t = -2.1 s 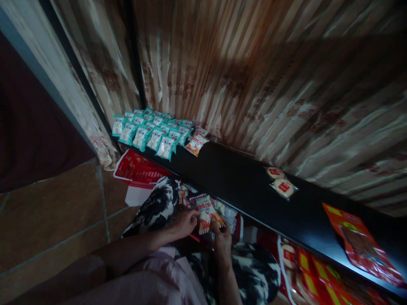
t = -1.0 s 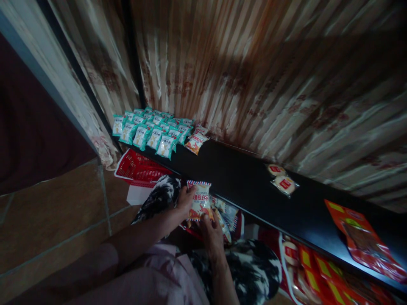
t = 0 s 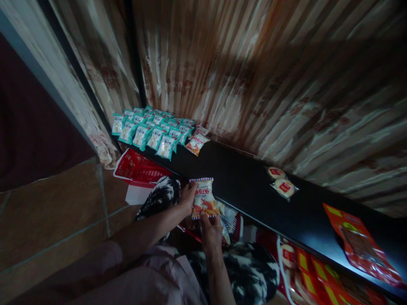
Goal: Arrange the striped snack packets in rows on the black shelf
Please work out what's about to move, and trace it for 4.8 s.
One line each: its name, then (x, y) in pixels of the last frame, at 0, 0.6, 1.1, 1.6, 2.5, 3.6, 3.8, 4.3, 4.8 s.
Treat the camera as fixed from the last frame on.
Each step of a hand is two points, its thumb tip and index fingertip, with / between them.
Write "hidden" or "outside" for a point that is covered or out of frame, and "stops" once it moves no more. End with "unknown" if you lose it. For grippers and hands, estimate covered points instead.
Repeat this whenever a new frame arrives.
striped snack packet: (203, 198) (205, 190) (198, 185) (195, 176) (203, 163) (198, 144) (198, 145) (198, 144) (198, 142)
left hand: (197, 182)/(196, 187) (199, 172)/(204, 180) unknown
right hand: (202, 211)/(204, 209) (210, 211)/(207, 195) (197, 206)/(197, 191) (195, 191)/(202, 181) (202, 167)/(203, 167) (196, 149)/(200, 147) (196, 149)/(201, 147) (196, 149)/(199, 148) (196, 145)/(200, 144)

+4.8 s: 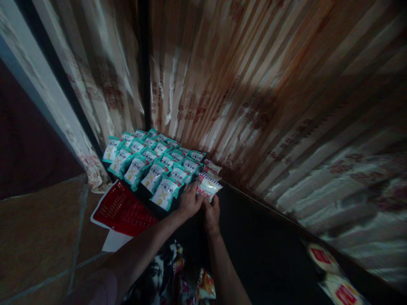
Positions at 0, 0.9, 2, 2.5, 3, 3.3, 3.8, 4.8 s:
right hand: (204, 196)/(209, 190) (220, 197)/(216, 190) (221, 199)/(216, 193) (207, 200)/(207, 195) (203, 198)/(208, 192) (205, 197)/(212, 192) (205, 196)/(210, 191) (220, 191)/(214, 186)

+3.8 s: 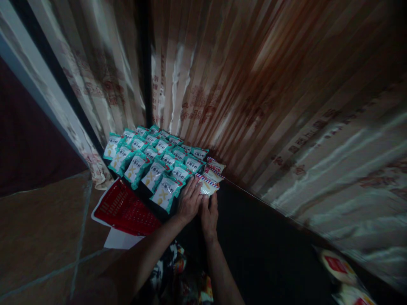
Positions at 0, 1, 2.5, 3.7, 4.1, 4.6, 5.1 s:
striped snack packet: (207, 186) (206, 191) (196, 197) stops
left hand: (201, 196)/(202, 182) (206, 201)/(205, 185) outside outside/(186, 296) outside/(187, 291) unknown
right hand: (207, 197)/(213, 191) (223, 191)/(217, 185) outside/(218, 291) outside outside outside outside

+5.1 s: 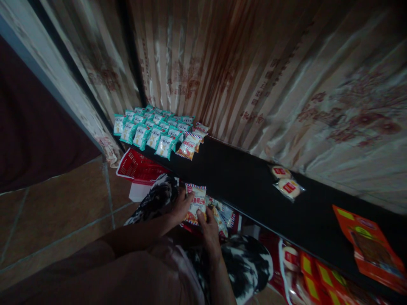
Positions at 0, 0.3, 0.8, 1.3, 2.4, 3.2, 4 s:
striped snack packet: (196, 204) (204, 200) (211, 196) (211, 196) (223, 198) (214, 192) (203, 187)
left hand: (194, 192)/(193, 192) (201, 195)/(200, 193) (202, 200)/(203, 198) (202, 197)/(202, 196) (211, 198)/(209, 194) (217, 191)/(214, 187) unknown
right hand: (200, 211)/(201, 204) (206, 209)/(208, 202) (211, 207)/(215, 199) (209, 208)/(216, 198) (222, 207)/(232, 200) (205, 213)/(210, 197) (200, 208)/(203, 195)

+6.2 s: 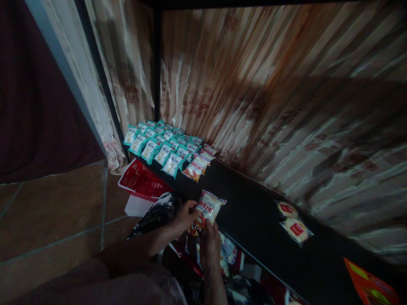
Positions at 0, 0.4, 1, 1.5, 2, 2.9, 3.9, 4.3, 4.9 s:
striped snack packet: (207, 211) (201, 202) (196, 187) (195, 184) (195, 180) (193, 176) (194, 174) stops
left hand: (199, 213)/(199, 205) (195, 202)/(194, 197) (189, 190)/(187, 182) (185, 188)/(184, 179) (183, 187)/(185, 177) (182, 186)/(186, 175) (189, 184)/(191, 172) (190, 184)/(192, 171) (189, 189)/(197, 180)

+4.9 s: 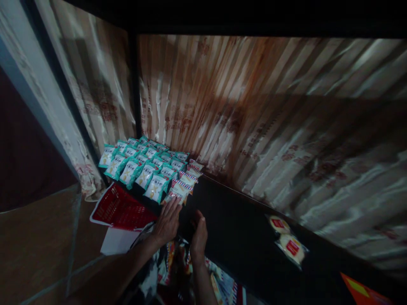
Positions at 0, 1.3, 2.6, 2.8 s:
striped snack packet: hidden (188, 295) outside outside
left hand: (174, 218)/(182, 206) (179, 295)/(185, 284) outside outside
right hand: (203, 219)/(197, 212) (195, 297)/(196, 278) outside/(190, 297) outside/(192, 297)

